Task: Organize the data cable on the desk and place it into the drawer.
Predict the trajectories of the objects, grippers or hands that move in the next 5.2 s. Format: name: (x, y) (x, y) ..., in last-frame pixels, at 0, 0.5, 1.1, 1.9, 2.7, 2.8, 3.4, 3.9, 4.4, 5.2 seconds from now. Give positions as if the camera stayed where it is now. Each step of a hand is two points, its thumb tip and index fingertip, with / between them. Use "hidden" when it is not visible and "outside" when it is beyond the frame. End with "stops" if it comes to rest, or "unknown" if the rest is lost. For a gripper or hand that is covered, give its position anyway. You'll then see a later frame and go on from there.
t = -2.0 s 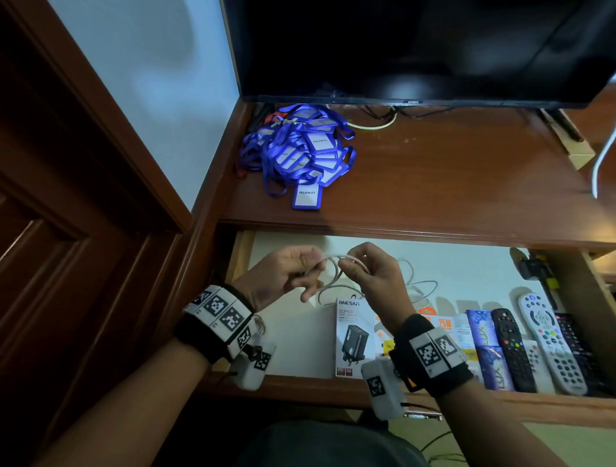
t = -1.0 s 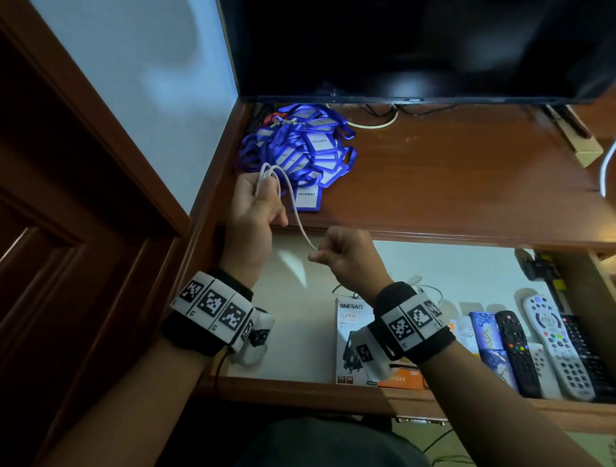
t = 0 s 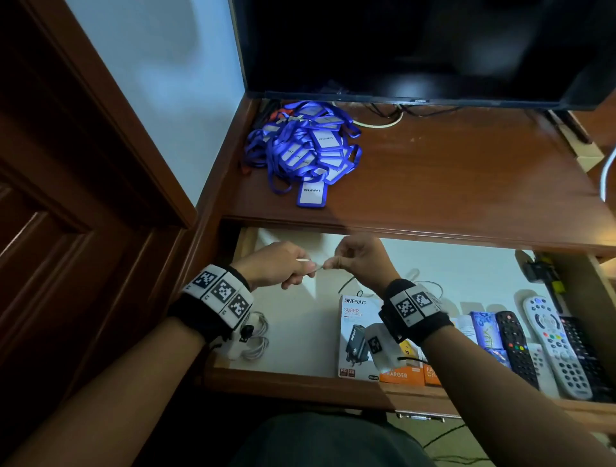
white data cable: (316, 266) (316, 268) (314, 273) (335, 293) (332, 248) (331, 251) (302, 184) (294, 199) (324, 247) (266, 187)
left hand: (315, 264)/(311, 278) (307, 265)/(302, 275) (305, 259)/(300, 270) (306, 285)/(292, 288) (330, 246)/(325, 264) (332, 244)/(327, 262) (284, 167)/(283, 187) (298, 190)/(306, 207) (324, 218)/(328, 247) (249, 177)/(260, 198)
right hand: (320, 266)/(341, 263) (339, 280)/(336, 286) (347, 285)/(346, 288) (387, 289)/(382, 278) (329, 250)/(330, 262) (327, 248)/(328, 259) (349, 220)/(367, 218) (308, 242)/(313, 247) (322, 229)/(346, 229) (301, 236)/(306, 241)

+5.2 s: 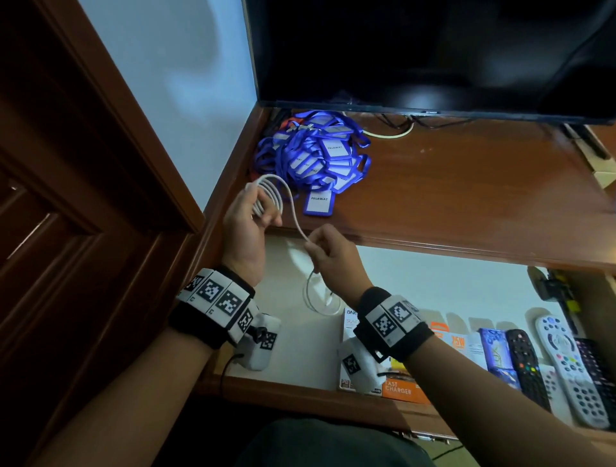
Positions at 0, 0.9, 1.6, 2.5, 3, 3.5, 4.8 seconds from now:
white data cable: (272, 195) (327, 253) (326, 239) (346, 236) (336, 282) (312, 230) (319, 252)
left hand: (256, 185)/(265, 207) (342, 244)/(338, 264) (313, 220)/(317, 230) (351, 227)/(355, 244) (349, 260)/(342, 278) (303, 209)/(306, 226) (322, 247)/(322, 257)
right hand: (305, 245)/(311, 251) (333, 245)/(360, 248) (362, 254)/(373, 255) (357, 251)/(357, 253) (346, 270)/(369, 279) (382, 264)/(398, 272) (353, 282)/(370, 291)

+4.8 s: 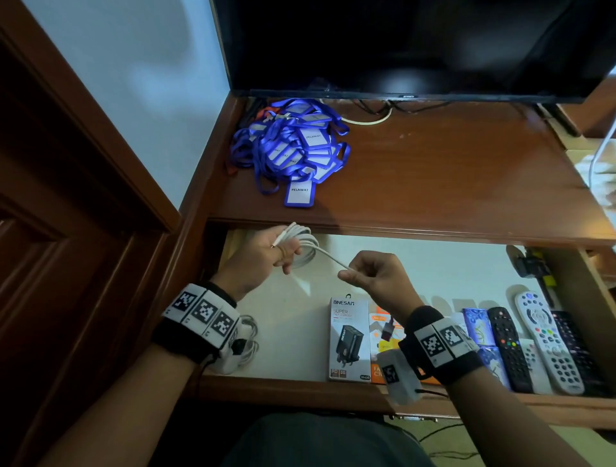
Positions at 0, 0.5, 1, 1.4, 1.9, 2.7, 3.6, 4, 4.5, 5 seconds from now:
white data cable: (299, 245) (321, 246) (314, 270) (311, 275) (320, 275) (325, 253) (331, 252) (325, 242) (330, 244) (335, 256)
left hand: (302, 240)/(302, 249) (311, 227)/(308, 245) (317, 268)/(317, 264) (308, 272)/(308, 269) (319, 266)/(319, 268) (320, 242)/(323, 244) (325, 244)/(328, 241) (319, 237)/(318, 234) (327, 241)/(326, 243) (331, 259)/(337, 260)
right hand: (336, 273)/(353, 280) (322, 252)/(311, 247) (321, 263)/(324, 270) (335, 264)/(342, 264) (344, 261)/(346, 264) (334, 254)/(331, 260) (330, 274)/(332, 261) (338, 262)/(344, 273) (344, 258)/(348, 266) (350, 259)/(358, 266)

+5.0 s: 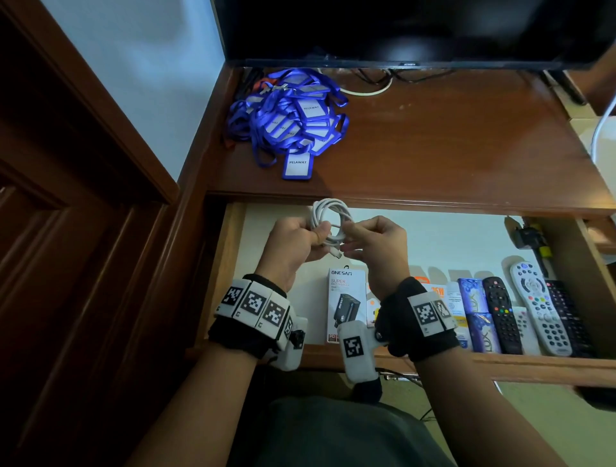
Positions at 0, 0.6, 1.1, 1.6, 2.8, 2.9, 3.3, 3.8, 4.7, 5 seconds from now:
white data cable: (331, 222) (332, 234) (329, 236) (333, 249) (325, 285) (321, 285) (306, 277) (304, 256) (296, 263) (311, 263)
left hand: (327, 225)/(333, 226) (321, 230)/(330, 233) (319, 231)/(321, 227) (313, 237)/(320, 227) (314, 276)/(316, 269) (308, 276)/(310, 269) (295, 266)/(299, 261) (290, 243)/(298, 242) (294, 262)/(291, 256) (316, 272)/(310, 261)
right hand: (346, 225)/(354, 232) (340, 245)/(341, 243) (340, 258)/(330, 245) (336, 278)/(335, 266) (335, 307)/(324, 289) (321, 302)/(314, 290) (304, 278)/(311, 286) (303, 280)/(308, 276) (301, 260)/(310, 264) (312, 261)/(316, 262)

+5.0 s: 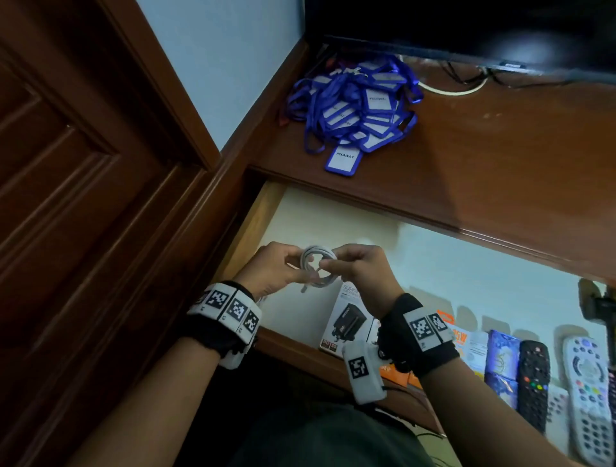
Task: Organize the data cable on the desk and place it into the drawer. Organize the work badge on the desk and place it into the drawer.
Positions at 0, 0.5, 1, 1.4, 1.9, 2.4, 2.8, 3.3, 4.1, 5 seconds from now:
white data cable: (319, 266) (318, 241) (321, 226) (318, 224) (307, 240) (288, 255) (279, 252) (270, 257) (267, 253) (267, 253)
left hand: (320, 277)/(319, 263) (320, 271)/(321, 239) (315, 227)/(317, 222) (313, 225)/(314, 219) (311, 257)/(307, 243) (285, 245)/(287, 243) (277, 242)/(275, 240) (273, 234)/(268, 239) (336, 115)/(337, 99) (358, 76)/(359, 76)
right hand: (319, 264)/(324, 266) (321, 228)/(324, 237) (318, 231)/(323, 229) (318, 225)/(322, 223) (313, 238)/(318, 241) (348, 199)/(343, 202) (354, 187)/(349, 190) (335, 161)/(347, 147) (342, 204)/(354, 179) (340, 222)/(357, 174)

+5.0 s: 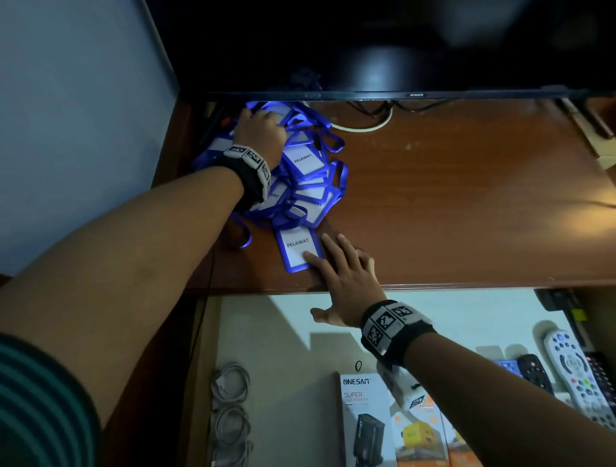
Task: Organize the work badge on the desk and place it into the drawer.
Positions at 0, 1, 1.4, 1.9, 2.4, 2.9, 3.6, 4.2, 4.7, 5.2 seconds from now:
blue work badge with lanyard: (275, 111) (421, 213) (341, 280) (312, 325) (356, 417) (371, 421) (370, 366) (347, 428) (347, 376) (329, 293)
left hand: (270, 139)/(270, 138) (362, 181)/(382, 188) (368, 295)/(396, 308) (276, 323)/(295, 325) (342, 356)/(359, 383) (358, 395)/(365, 383) (355, 347)/(347, 339) (330, 423)/(314, 416) (315, 381)/(315, 367) (317, 335)/(308, 319)
right hand: (313, 320)/(310, 254) (330, 232)/(339, 173) (334, 219)/(329, 223) (399, 249)/(401, 227) (371, 341)/(389, 362) (361, 382)/(393, 389) (363, 368)/(355, 368) (335, 421)/(361, 437) (356, 417)/(352, 388) (363, 357)/(359, 379)

